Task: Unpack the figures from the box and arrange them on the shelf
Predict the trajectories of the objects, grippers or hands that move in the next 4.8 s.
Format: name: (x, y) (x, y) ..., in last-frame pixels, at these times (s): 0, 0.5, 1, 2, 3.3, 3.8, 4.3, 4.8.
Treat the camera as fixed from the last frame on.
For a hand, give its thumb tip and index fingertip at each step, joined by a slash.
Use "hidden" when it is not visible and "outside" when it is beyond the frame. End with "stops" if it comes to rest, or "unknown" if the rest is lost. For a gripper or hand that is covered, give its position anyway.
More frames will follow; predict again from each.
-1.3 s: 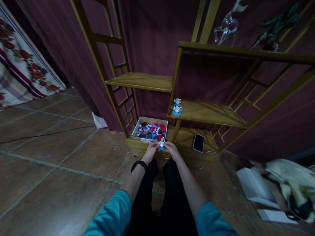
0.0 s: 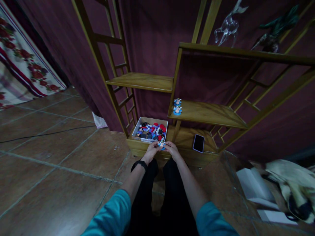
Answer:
small cartoon figure on a blue base: (162, 146) (162, 144) (162, 144) (167, 147) (163, 145) (165, 145) (223, 122) (234, 117)
right hand: (164, 145)/(164, 145) (163, 146)/(163, 144) (163, 147)/(163, 143) (164, 150)/(164, 145) (163, 147)/(164, 145) (164, 148)/(166, 144) (222, 123)/(224, 121) (234, 119)/(235, 114)

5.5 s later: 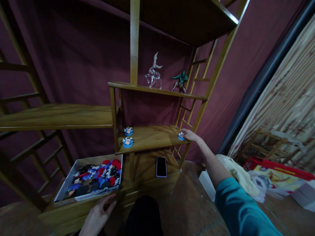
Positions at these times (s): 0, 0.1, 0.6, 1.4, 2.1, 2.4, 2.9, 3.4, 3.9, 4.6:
small blue round figure base: hidden hidden hidden hidden hidden (94, 188) (97, 175) (85, 178) (86, 176) (87, 175)
left hand: (115, 202)/(116, 197) (115, 203)/(116, 197) (109, 204)/(112, 198) (83, 178)/(81, 175) (83, 179)/(80, 175) (84, 177)/(82, 173) (96, 172)/(96, 172) (83, 177)/(82, 176) (84, 175)/(84, 175) (85, 173)/(87, 173)
right hand: (182, 135)/(180, 132) (184, 133)/(182, 129) (147, 172)/(145, 171) (111, 179)/(107, 181) (99, 187)/(100, 181) (100, 186)/(95, 185) (99, 174)/(96, 173) (110, 171)/(108, 172) (105, 179)/(103, 178) (105, 172)/(105, 169)

